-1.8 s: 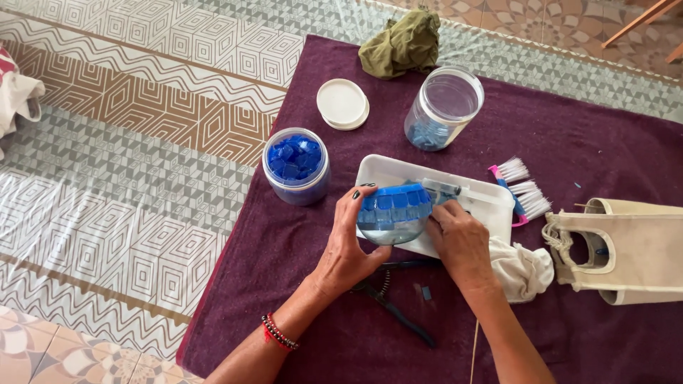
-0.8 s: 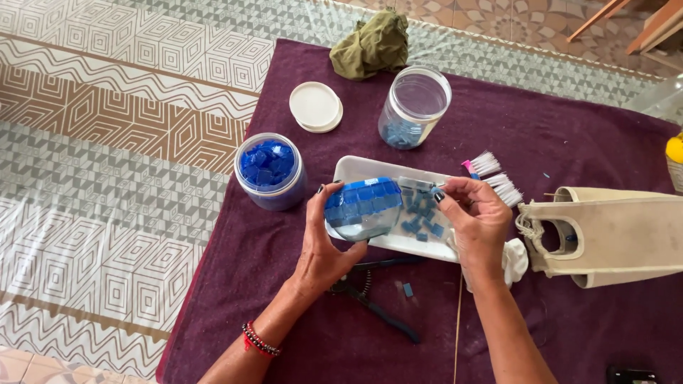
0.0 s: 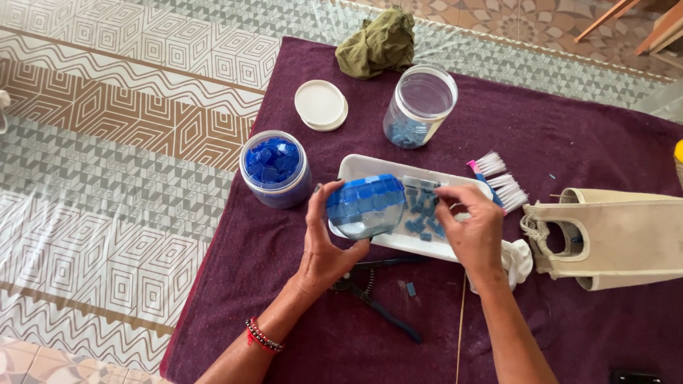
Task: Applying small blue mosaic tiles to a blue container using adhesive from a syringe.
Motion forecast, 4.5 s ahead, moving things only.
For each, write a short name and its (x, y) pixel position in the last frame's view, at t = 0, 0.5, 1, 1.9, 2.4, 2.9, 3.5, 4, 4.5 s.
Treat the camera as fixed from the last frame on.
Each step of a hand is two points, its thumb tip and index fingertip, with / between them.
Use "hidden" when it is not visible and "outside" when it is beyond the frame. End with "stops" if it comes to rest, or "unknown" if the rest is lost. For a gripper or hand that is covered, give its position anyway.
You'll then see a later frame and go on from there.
glass bowl with blue mosaic tiles: (366, 207) (341, 195) (337, 192) (363, 207) (376, 210) (375, 217) (365, 211) stops
small blue mosaic tile: hidden hidden hidden hidden hidden hidden hidden (402, 215) (379, 237)
left hand: (362, 231)/(320, 183) (348, 224)/(259, 207) (346, 220)/(257, 200) (360, 234)/(316, 192) (370, 233)/(340, 190) (369, 237)/(343, 197) (362, 235)/(327, 183) (363, 242)/(339, 189) (365, 245)/(342, 190)
right hand: (437, 199)/(436, 189) (419, 209)/(412, 181) (382, 220)/(373, 205) (412, 213)/(408, 208) (424, 219)/(419, 207) (419, 223)/(418, 213) (418, 218)/(422, 215) (404, 227)/(405, 214) (382, 244)/(382, 248)

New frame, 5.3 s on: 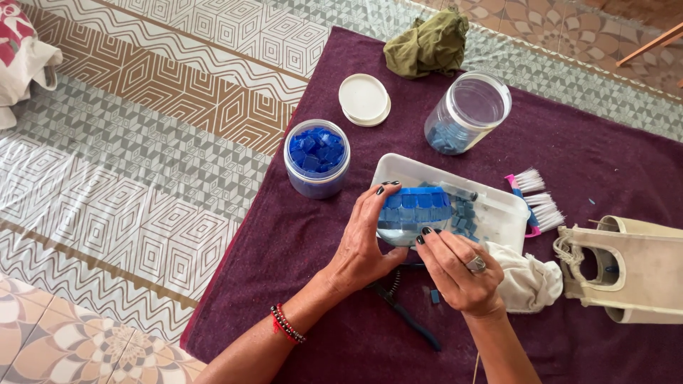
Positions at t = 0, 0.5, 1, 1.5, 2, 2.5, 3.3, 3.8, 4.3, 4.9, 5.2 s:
left hand: (401, 246)/(391, 189) (400, 238)/(384, 186) (401, 240)/(386, 187) (400, 235)/(372, 179) (403, 238)/(379, 183) (403, 238)/(380, 183) (403, 239)/(385, 185) (400, 237)/(375, 180) (402, 238)/(378, 181) (403, 240)/(383, 183) (402, 240)/(388, 184)
right hand: (420, 241)/(418, 243) (427, 244)/(437, 247) (426, 242)/(433, 245) (426, 246)/(436, 247) (426, 235)/(433, 238) (427, 234)/(432, 236) (430, 232)/(433, 236) (447, 249)/(451, 233) (442, 243)/(427, 232) (448, 236)/(425, 230) (444, 242)/(426, 234)

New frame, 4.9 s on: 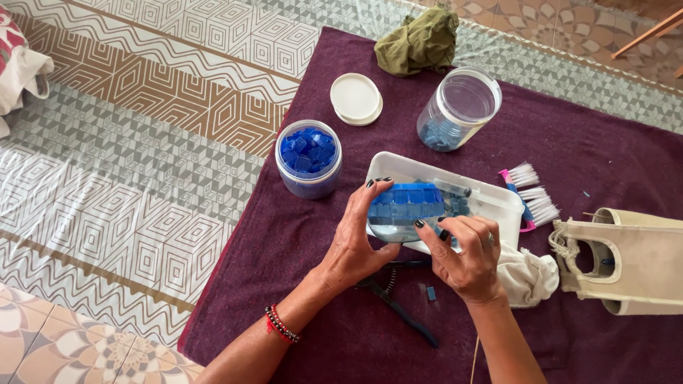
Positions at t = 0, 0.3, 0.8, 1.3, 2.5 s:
right hand: (439, 232)/(416, 227) (436, 238)/(418, 231) (439, 233)/(417, 230) (444, 232)/(432, 230) (474, 206)/(463, 189)

